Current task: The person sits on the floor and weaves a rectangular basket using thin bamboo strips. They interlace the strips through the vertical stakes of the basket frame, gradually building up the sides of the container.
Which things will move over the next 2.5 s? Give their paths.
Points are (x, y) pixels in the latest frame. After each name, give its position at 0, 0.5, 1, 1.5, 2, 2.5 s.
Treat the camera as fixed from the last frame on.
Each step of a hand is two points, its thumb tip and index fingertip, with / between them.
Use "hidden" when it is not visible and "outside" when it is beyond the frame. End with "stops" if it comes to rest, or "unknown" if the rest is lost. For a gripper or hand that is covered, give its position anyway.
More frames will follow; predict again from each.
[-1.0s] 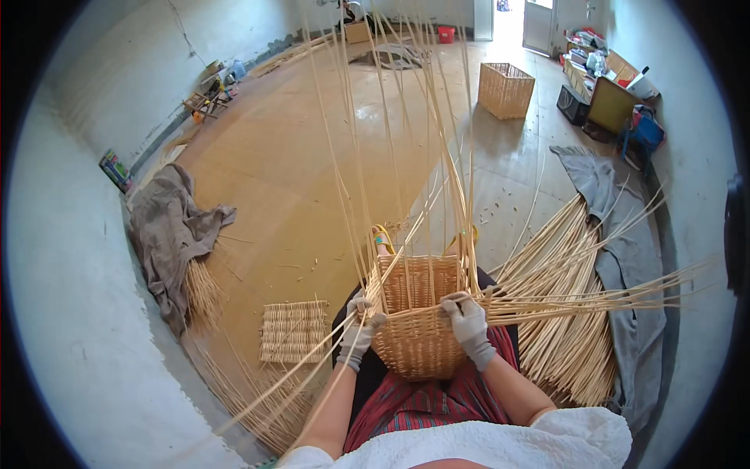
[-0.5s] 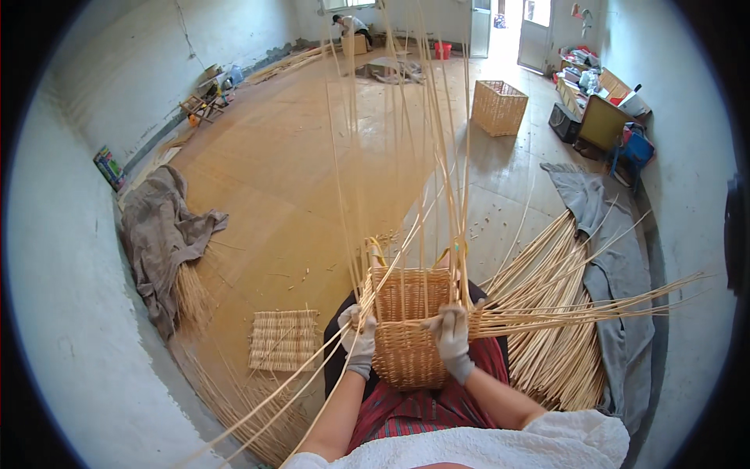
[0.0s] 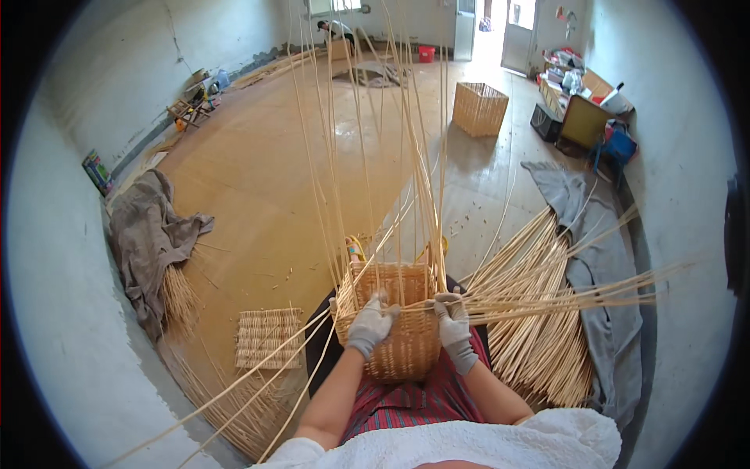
left hand: (393, 308)/(388, 304) (405, 300)/(394, 298) (429, 315)/(438, 293) (367, 343)/(367, 328) (348, 341)/(333, 313) (342, 345)/(327, 320)
right hand: (437, 302)/(439, 293) (458, 292)/(459, 278) (473, 275)/(482, 258) (429, 282)/(427, 270) (344, 257)/(371, 253) (347, 262)/(346, 247)

